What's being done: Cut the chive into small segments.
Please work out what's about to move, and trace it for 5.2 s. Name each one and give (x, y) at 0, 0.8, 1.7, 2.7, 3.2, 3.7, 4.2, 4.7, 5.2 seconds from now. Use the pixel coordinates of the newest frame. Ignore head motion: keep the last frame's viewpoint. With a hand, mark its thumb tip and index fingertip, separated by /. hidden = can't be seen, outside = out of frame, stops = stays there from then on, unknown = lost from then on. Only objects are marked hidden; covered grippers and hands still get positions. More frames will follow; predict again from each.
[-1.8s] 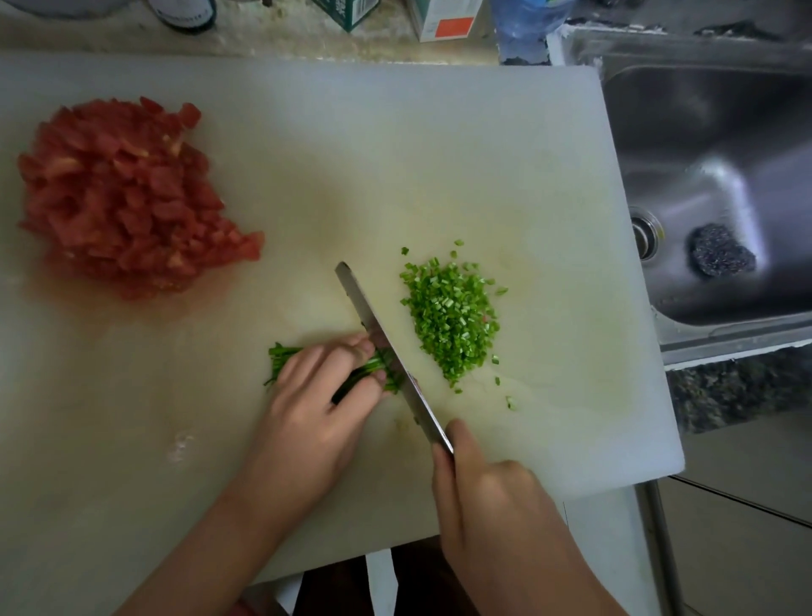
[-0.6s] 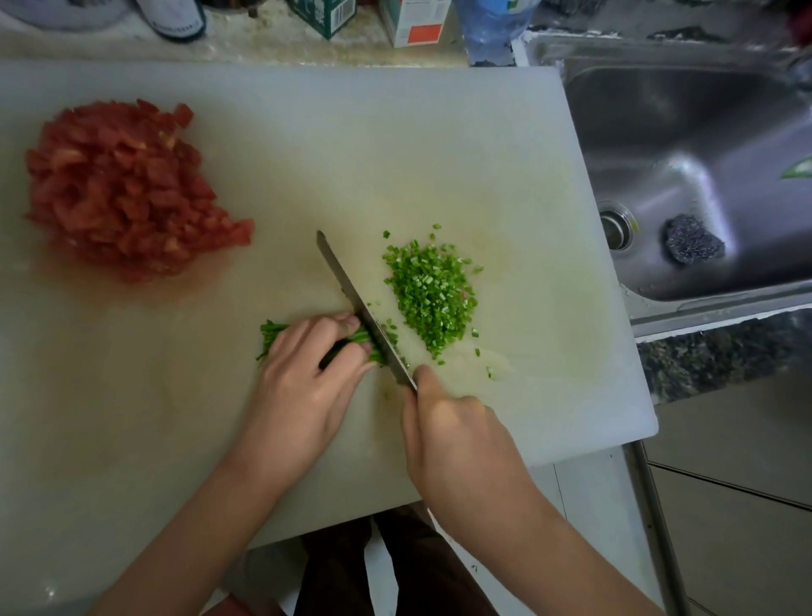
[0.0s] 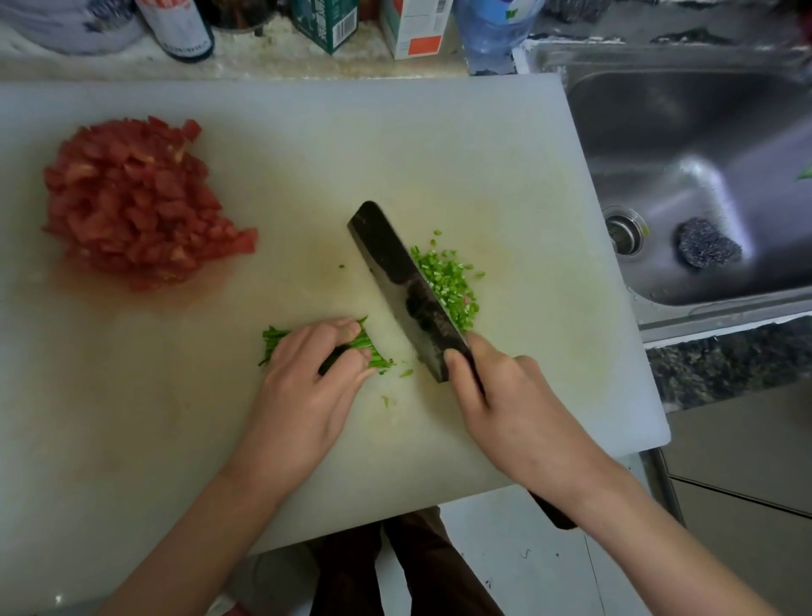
dark kitchen cleaver: (425, 318) (455, 298) (418, 324) (386, 298) (413, 326) (383, 286) (391, 288) (430, 299) (432, 305)
bunch of green chive stalks: (330, 347) (346, 335) (348, 332) (348, 330) (353, 333) (350, 332) (349, 331) (349, 339) (355, 339)
left hand: (368, 358)/(352, 361) (389, 342)/(376, 345) (392, 339)/(372, 340) (384, 334)/(367, 348) (387, 336)/(369, 347) (385, 335)/(368, 344) (384, 337)/(367, 345) (382, 345)/(362, 352) (389, 350)/(370, 350)
right hand: (442, 351)/(457, 382) (478, 348)/(494, 385) (453, 381)/(461, 396) (426, 363)/(433, 363) (445, 384)/(445, 384) (408, 338)/(413, 344) (411, 339)/(418, 353) (449, 339)/(469, 376) (454, 351)/(473, 384)

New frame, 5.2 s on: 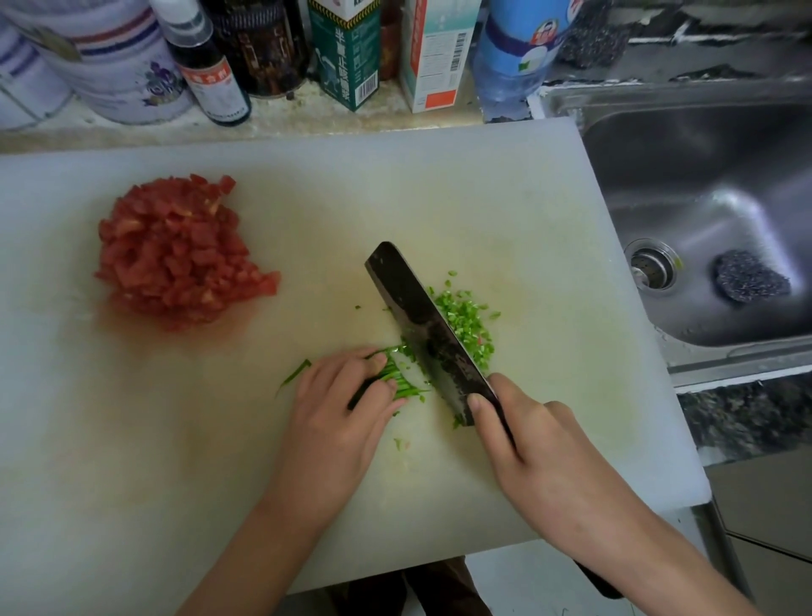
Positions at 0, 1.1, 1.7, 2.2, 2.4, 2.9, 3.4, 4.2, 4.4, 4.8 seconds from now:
dark kitchen cleaver: (441, 349) (428, 376) (432, 380) (417, 383) (408, 383) (410, 389) (394, 372) (398, 375) (397, 371) (392, 360)
bunch of green chive stalks: (368, 380) (363, 383) (359, 384) (356, 386) (358, 390) (357, 386) stops
right hand: (464, 397)/(484, 432) (448, 421)/(463, 446) (472, 447)/(467, 447) (463, 452)/(469, 449) (451, 480)/(447, 441) (449, 438)/(463, 482) (423, 423)/(428, 412) (424, 430)/(429, 419) (424, 417)/(427, 406) (415, 411)/(416, 391)

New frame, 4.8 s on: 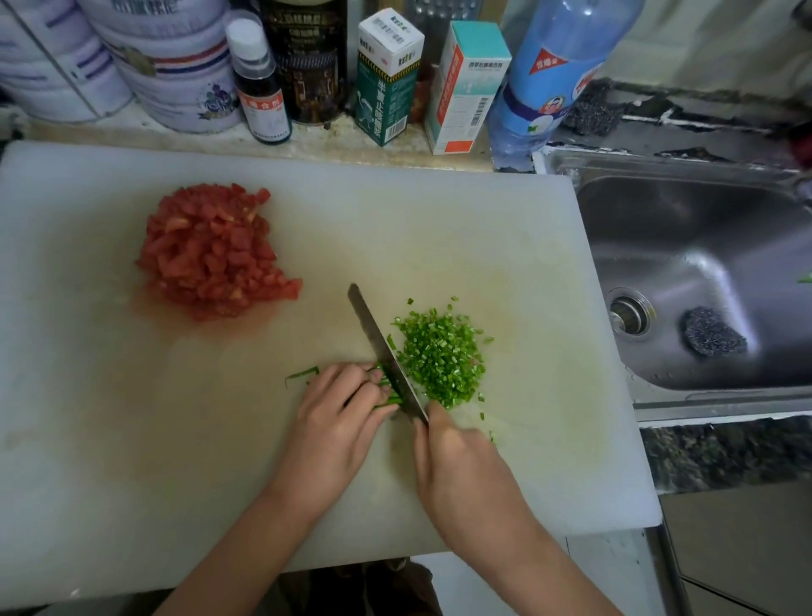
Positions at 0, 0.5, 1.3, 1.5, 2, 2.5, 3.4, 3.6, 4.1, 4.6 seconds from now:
dark kitchen cleaver: (396, 368) (418, 385) (419, 390) (417, 396) (415, 397) (406, 400) (401, 398) (395, 380) (401, 398) (382, 358)
right hand: (413, 415)/(413, 399) (434, 417)/(439, 440) (444, 443)/(438, 453) (448, 459)/(443, 464) (451, 465)/(448, 466) (428, 484)/(430, 451) (421, 471)/(427, 479) (416, 433)/(415, 424) (426, 454)/(424, 442) (397, 408)/(398, 402)

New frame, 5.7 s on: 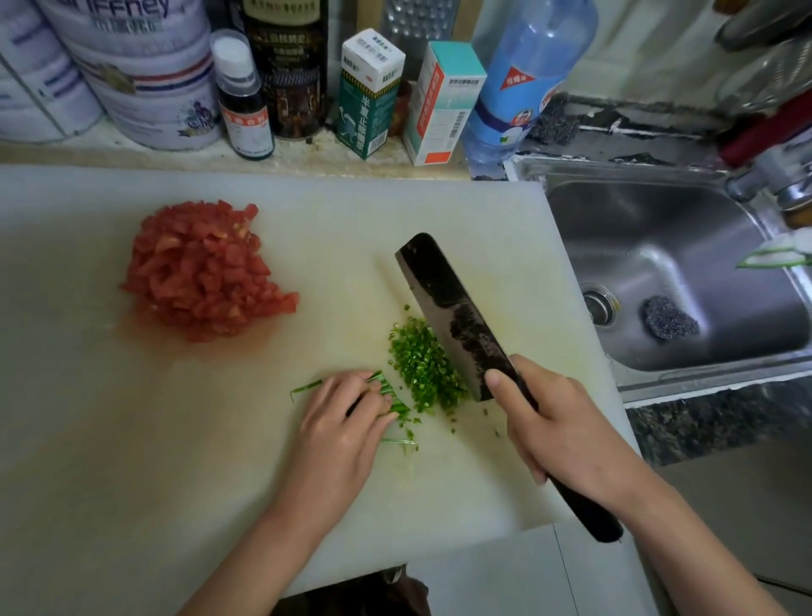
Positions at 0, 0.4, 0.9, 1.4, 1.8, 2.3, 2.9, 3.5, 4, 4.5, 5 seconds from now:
dark kitchen cleaver: (466, 335) (493, 371) (467, 409) (430, 399) (413, 402) (401, 390) (398, 388) (403, 404) (413, 392) (444, 378) (405, 394)
bunch of green chive stalks: (362, 401) (363, 401) (372, 407) (366, 410) (363, 410) (359, 410) (359, 411) (361, 414) (361, 421) (367, 415) (368, 418)
left hand: (390, 407)/(380, 408) (391, 410)/(381, 410) (386, 417)/(376, 399) (376, 407)/(358, 422) (376, 406)/(371, 412) (373, 409)/(372, 415) (373, 408)/(371, 415) (374, 406)/(371, 416) (375, 407)/(368, 412) (374, 409)/(362, 416) (372, 414)/(369, 391)
right hand: (487, 372)/(513, 408) (522, 417)/(540, 457) (494, 472)/(505, 508) (470, 478)/(470, 478) (444, 484)/(448, 477) (422, 450)/(425, 453) (416, 442)/(423, 453) (427, 454)/(428, 459) (428, 426)/(432, 447) (464, 424)/(475, 459) (425, 451)/(437, 464)

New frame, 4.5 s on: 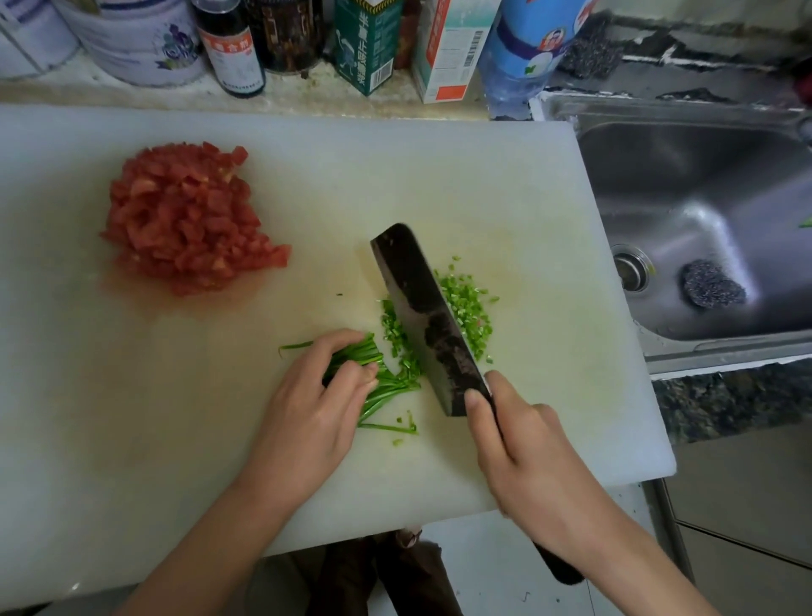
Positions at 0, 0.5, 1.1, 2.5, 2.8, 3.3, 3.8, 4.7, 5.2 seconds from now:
dark kitchen cleaver: (439, 339) (399, 357) (415, 296) (397, 350) (393, 358) (371, 331) (386, 365) (369, 329) (379, 326)
left hand: (367, 372)/(356, 379) (367, 377)/(363, 353) (365, 386)/(363, 377) (371, 373)/(357, 362) (368, 373)/(355, 365) (366, 370)/(355, 367) (366, 376)/(357, 371) stops
right hand: (459, 391)/(469, 429) (418, 417)/(431, 432) (437, 338)/(449, 372) (423, 424)/(431, 431) (417, 430)/(425, 431) (390, 386)/(397, 383) (411, 419)/(416, 421) (388, 382)/(396, 390) (390, 363)/(397, 379)

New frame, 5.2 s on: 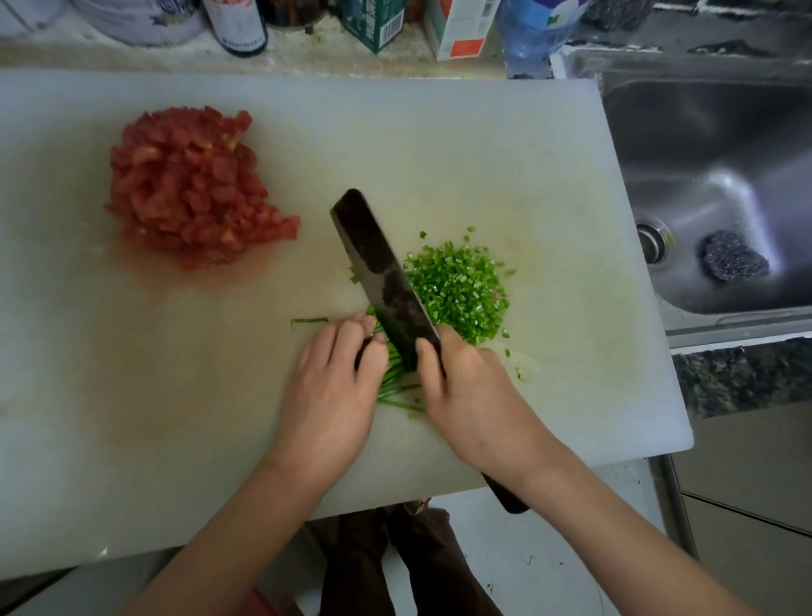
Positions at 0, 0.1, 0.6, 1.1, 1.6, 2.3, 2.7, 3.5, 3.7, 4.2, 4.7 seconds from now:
dark kitchen cleaver: (393, 298) (397, 300) (433, 314) (411, 335) (401, 333) (401, 342) (383, 327) (391, 339) (393, 340) (382, 323) (380, 314)
left hand: (370, 348)/(373, 351) (371, 353)/(375, 350) (381, 351)/(374, 344) (374, 364)/(364, 356) (363, 364)/(360, 351) (361, 359)/(354, 364) (358, 358)/(352, 368) (360, 359)/(352, 326) (362, 361)/(354, 331) (358, 357)/(359, 350) (359, 356)/(360, 352)
right hand: (406, 336)/(412, 352) (418, 337)/(427, 361) (462, 361)/(462, 396) (439, 391)/(443, 410) (426, 392)/(441, 418) (433, 408)/(440, 421) (409, 393)/(415, 400) (414, 394)/(416, 403) (415, 394)/(418, 400) (402, 377)/(404, 370) (397, 369)/(403, 368)

